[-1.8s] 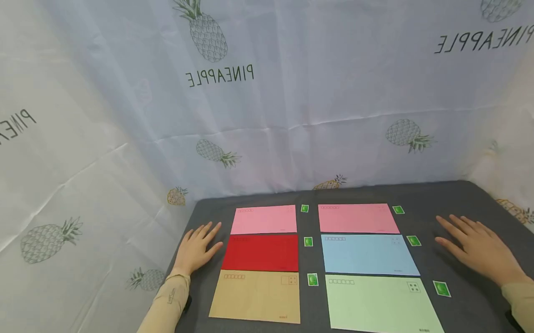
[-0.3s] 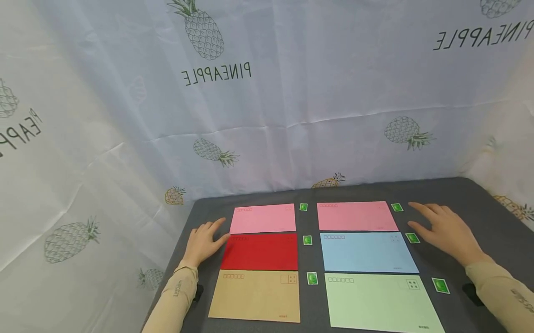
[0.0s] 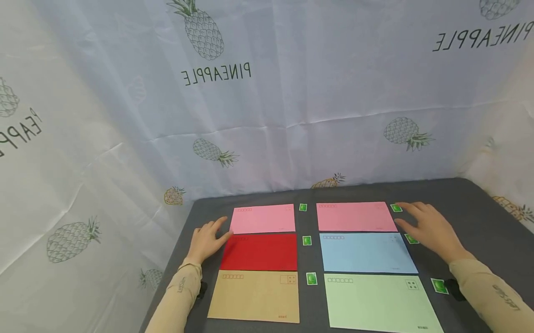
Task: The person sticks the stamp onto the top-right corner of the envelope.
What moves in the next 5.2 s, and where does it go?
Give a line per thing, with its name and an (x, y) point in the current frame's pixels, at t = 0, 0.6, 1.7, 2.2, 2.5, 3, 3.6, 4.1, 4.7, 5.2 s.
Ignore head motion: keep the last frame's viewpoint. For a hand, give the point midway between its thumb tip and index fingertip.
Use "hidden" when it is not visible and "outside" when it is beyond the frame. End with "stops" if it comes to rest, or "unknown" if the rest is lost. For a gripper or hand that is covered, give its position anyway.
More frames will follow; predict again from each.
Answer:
right hand: (401, 216) (378, 211) (339, 211) (325, 211) (320, 209) (308, 211) (304, 214) (307, 209) stops

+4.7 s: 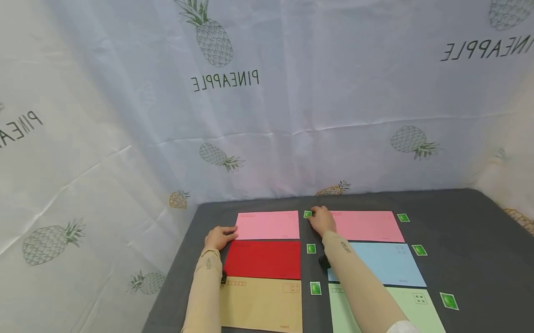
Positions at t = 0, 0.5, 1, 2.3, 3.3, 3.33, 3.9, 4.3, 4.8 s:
green postage stamp: (308, 215) (308, 214) (302, 210) (289, 217) stops
right hand: (312, 215) (313, 216) (305, 212) (291, 219) (290, 218) (290, 218) (289, 219) (288, 218) (292, 215)

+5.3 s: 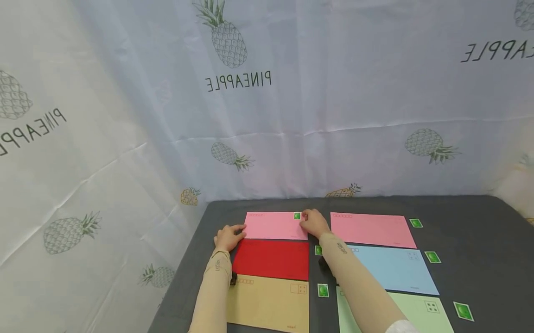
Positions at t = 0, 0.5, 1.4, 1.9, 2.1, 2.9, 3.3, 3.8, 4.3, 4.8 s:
left hand: (244, 232) (244, 232) (244, 230) (262, 224) (277, 221) (313, 228) (329, 233) (341, 233) stops
right hand: (302, 221) (301, 222) (300, 219) (305, 214) (310, 213) (342, 216) (361, 218) (388, 217) (417, 217) (423, 223)

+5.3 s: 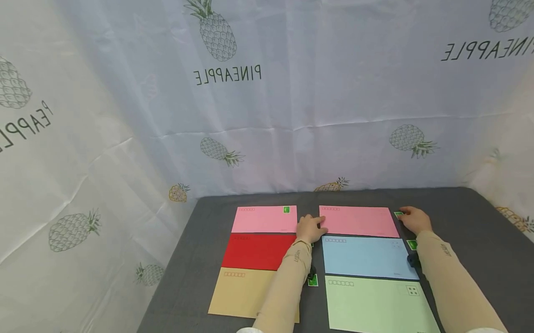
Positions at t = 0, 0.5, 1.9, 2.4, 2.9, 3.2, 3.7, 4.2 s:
green postage stamp: (399, 215) (399, 215) (400, 215) (393, 208) (378, 208) stops
right hand: (406, 216) (407, 216) (408, 214) (401, 205) (389, 204) (387, 206) stops

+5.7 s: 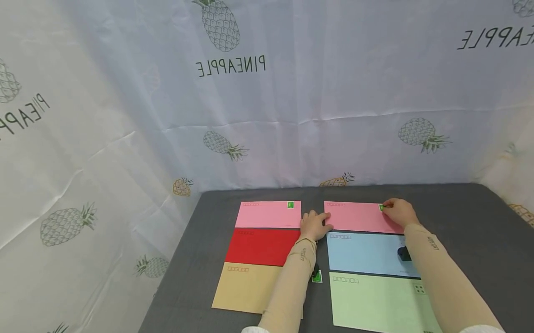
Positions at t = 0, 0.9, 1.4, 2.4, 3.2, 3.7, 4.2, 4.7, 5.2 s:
left hand: (333, 222) (333, 221) (332, 220) (331, 215) (312, 214) (297, 216) (280, 224) (262, 229) (246, 236)
right hand: (387, 210) (390, 208) (393, 204) (387, 202) (367, 198) (348, 202) (332, 207) (320, 213) (313, 223)

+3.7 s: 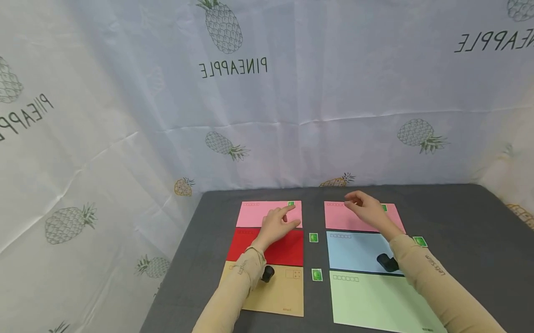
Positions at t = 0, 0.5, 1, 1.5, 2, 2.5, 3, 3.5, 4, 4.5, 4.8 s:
left hand: (298, 215) (281, 223) (263, 228) (247, 235) (238, 244) (237, 247) stops
right hand: (348, 202) (333, 206) (320, 212) (314, 223) (313, 228) (314, 235) (315, 237) (316, 239) (316, 239) (317, 235) (315, 233)

